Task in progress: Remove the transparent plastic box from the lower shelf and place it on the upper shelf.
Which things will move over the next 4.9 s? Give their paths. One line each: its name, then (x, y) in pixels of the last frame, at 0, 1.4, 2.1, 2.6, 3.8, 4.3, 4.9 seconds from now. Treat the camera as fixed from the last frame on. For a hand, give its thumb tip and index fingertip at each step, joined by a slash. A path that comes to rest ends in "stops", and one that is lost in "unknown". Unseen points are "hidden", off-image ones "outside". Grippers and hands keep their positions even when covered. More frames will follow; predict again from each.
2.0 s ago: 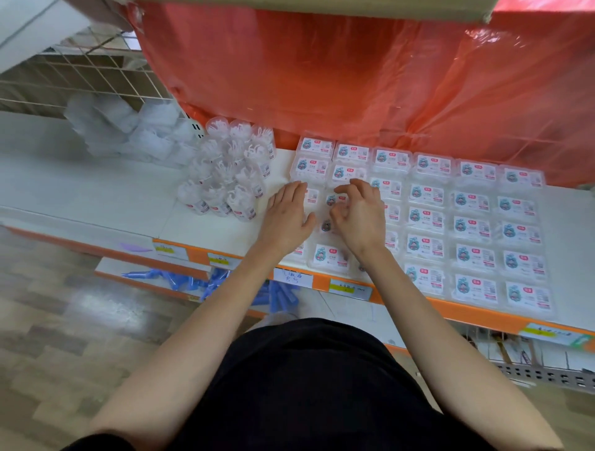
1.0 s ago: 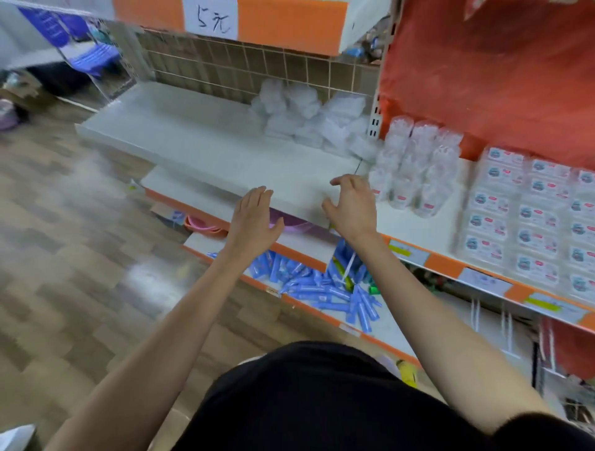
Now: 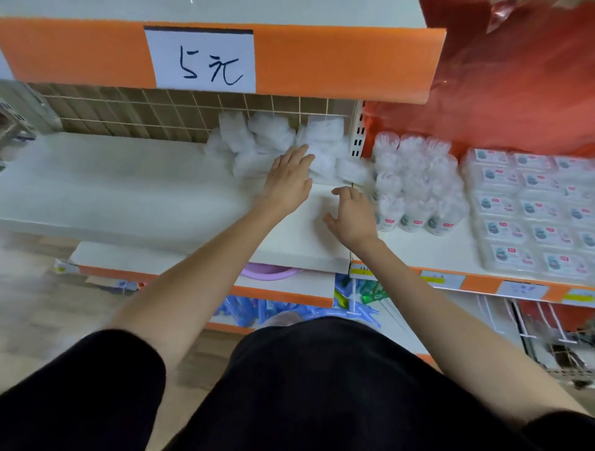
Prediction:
clear plastic floss box: (320, 164) (274, 200) (249, 218) (249, 218) (526, 230) outside outside
clear plastic floss box: (355, 170) (351, 171) (289, 224) (292, 222) outside outside outside
left hand: (307, 175)/(309, 152) (272, 205)/(277, 193) (244, 231)/(248, 219) (245, 234)/(250, 210) (526, 248)/(528, 209) (591, 217)/(594, 186) outside
right hand: (327, 213)/(336, 191) (337, 182)/(338, 159) (278, 241)/(286, 222) (294, 236)/(298, 214) (591, 261)/outside outside outside

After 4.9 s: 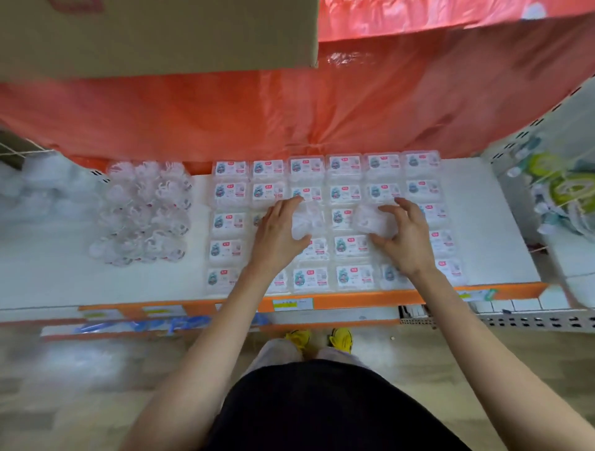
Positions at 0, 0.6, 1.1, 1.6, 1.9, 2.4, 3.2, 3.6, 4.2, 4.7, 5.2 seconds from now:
clear plastic floss box: (306, 220) (308, 230) (301, 222) (303, 219) (302, 229) (303, 213) (318, 211) (313, 196) (307, 193) stops
clear plastic floss box: (375, 219) (378, 223) (378, 223) (378, 223) (378, 223) (378, 223) (378, 223) (378, 223) (378, 223) (368, 218) (318, 232)
left hand: (307, 234)/(300, 197) (312, 244)/(301, 205) (270, 214)/(280, 222) (288, 224)/(286, 207) (285, 226)/(287, 204) (290, 219)/(290, 208) (282, 230)/(279, 215) (291, 239)/(286, 225) (291, 239)/(285, 224) (299, 235)/(298, 222) (303, 220)/(303, 220)
right hand: (371, 238)/(381, 213) (317, 220)/(321, 217) (319, 226)/(322, 212) (328, 225)/(320, 208) (316, 216)/(314, 211) (313, 223)/(322, 208) (315, 223)/(327, 202) (312, 208)/(325, 187) (318, 209)/(325, 186) (360, 232)/(378, 198) (312, 248)/(323, 205)

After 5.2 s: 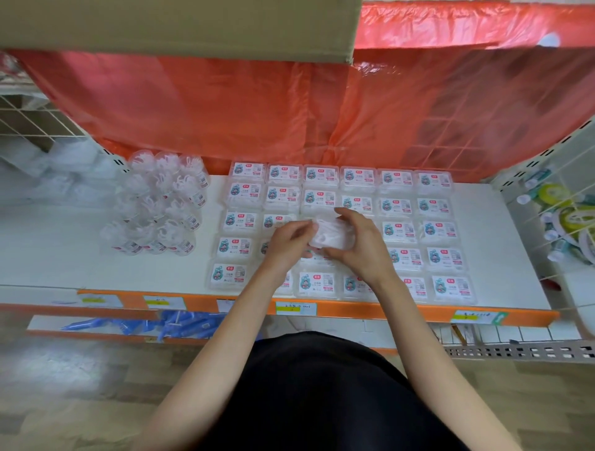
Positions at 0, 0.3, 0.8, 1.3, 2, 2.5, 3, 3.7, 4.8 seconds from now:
clear plastic floss box: (330, 233) (322, 232) (317, 234) (318, 233) (325, 230) (348, 234) (363, 201) (361, 200) hidden
left hand: (315, 222)/(314, 224) (303, 229)/(302, 224) (281, 211)/(300, 229) (301, 232)/(298, 213) (312, 231)/(315, 219) (323, 225)/(327, 218) (321, 244)/(320, 233) (322, 241)/(316, 219) outside
right hand: (321, 252)/(335, 211) (329, 231)/(345, 213) (330, 247)/(335, 227) (341, 227)/(341, 217) (325, 244)/(343, 221) (343, 251)/(351, 223) (354, 216)/(372, 198) (359, 221)/(369, 201) (21, 285)/(25, 249)

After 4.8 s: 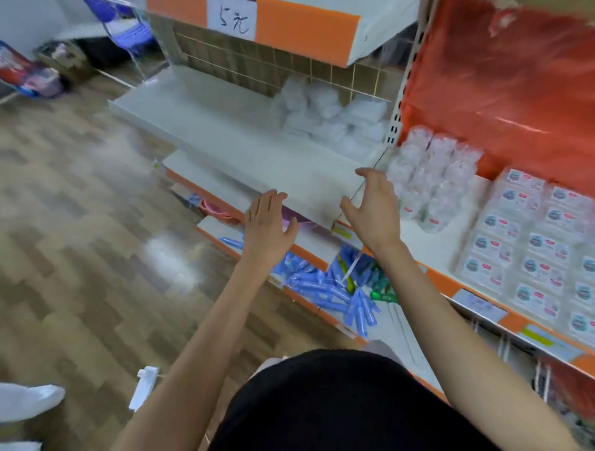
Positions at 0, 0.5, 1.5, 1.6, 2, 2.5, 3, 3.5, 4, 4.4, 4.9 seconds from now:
clear plastic floss box: (302, 123) (302, 123) (292, 119) (296, 122) (284, 128) (258, 148) (261, 150) (316, 158) (429, 220) (519, 256) outside
clear plastic floss box: (330, 132) (330, 132) (323, 134) (321, 138) (301, 155) (291, 164) (295, 164) (352, 183) (479, 252) (570, 298) outside
left hand: (292, 217)/(283, 201) (268, 177)/(266, 157) (296, 134)/(309, 114) (294, 135)/(309, 117) (280, 131)/(297, 123) (252, 159)/(262, 151) (257, 158)/(268, 145) (312, 170)/(326, 146) (420, 235)/(440, 205) (507, 269)/(533, 238) outside
right hand: (346, 198)/(358, 173) (309, 167)/(322, 142) (321, 142)/(325, 132) (316, 147)/(321, 138) (302, 168)/(302, 156) (286, 178)/(294, 166) (286, 167)/(301, 154) (339, 190)/(358, 176) (459, 260)/(489, 246) (549, 304)/(588, 294) outside

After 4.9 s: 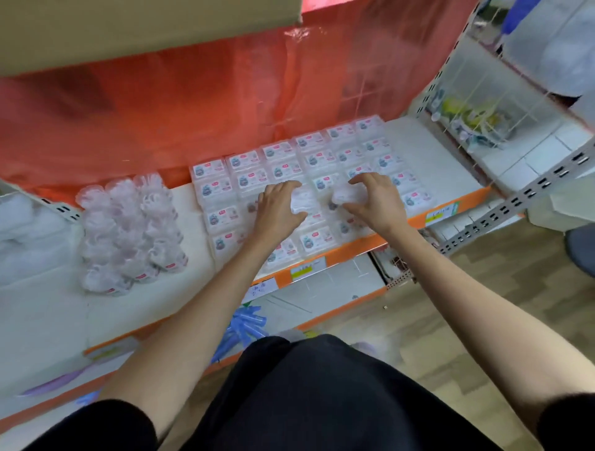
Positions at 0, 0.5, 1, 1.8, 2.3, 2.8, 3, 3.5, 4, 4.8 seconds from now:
clear plastic floss box: (302, 200) (330, 192) hidden hidden (345, 185) stops
clear plastic floss box: (351, 193) (363, 168) (362, 170) (349, 162) (354, 167) (352, 166) (355, 168) (361, 173) (372, 160) (355, 150)
left hand: (305, 211)/(298, 183) (325, 206)/(317, 183) (342, 161)/(336, 169) (325, 148)/(330, 161) (342, 174)/(339, 156) (344, 161)/(332, 162) (347, 166)/(340, 161) (345, 165)/(347, 158) (367, 193)/(351, 173) (371, 196)/(354, 181)
right hand: (346, 206)/(354, 183) (363, 181)/(363, 161) (364, 185)/(359, 162) (366, 166)/(364, 152) (369, 157)/(365, 151) (365, 166)/(360, 156) (363, 175)/(361, 157) (366, 186)/(361, 162) (371, 173)/(375, 152) (357, 160)/(360, 143)

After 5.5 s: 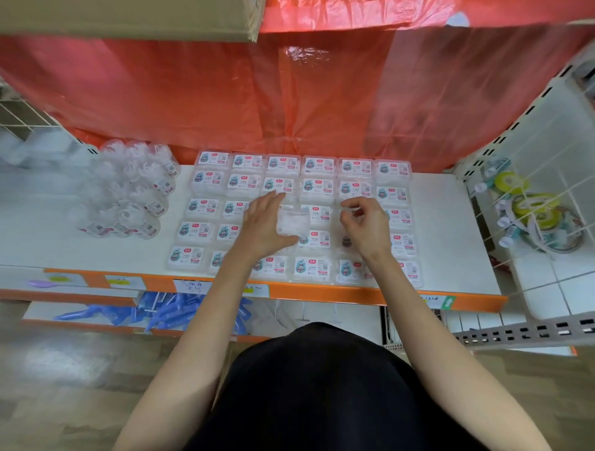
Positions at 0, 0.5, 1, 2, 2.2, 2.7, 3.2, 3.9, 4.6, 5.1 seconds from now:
clear plastic floss box: (292, 222) (310, 222) (322, 219) (321, 230) (332, 221) (355, 231) (411, 201) (396, 191) (396, 191) hidden
left hand: (297, 237)/(282, 194) (309, 237)/(301, 205) (284, 196)/(300, 217) (305, 214)/(297, 211) (319, 222)/(315, 215) (333, 219)/(347, 214) (363, 242)/(355, 220) (362, 240)/(351, 217) (172, 260)/(154, 235) outside
right hand: (343, 215)/(342, 206) (325, 213)/(334, 209) (339, 226)/(343, 210) (338, 223)/(337, 215) (340, 231)/(349, 215) (352, 245)/(357, 220) (401, 215)/(418, 196) (393, 204)/(404, 188) (221, 241)/(219, 225) outside

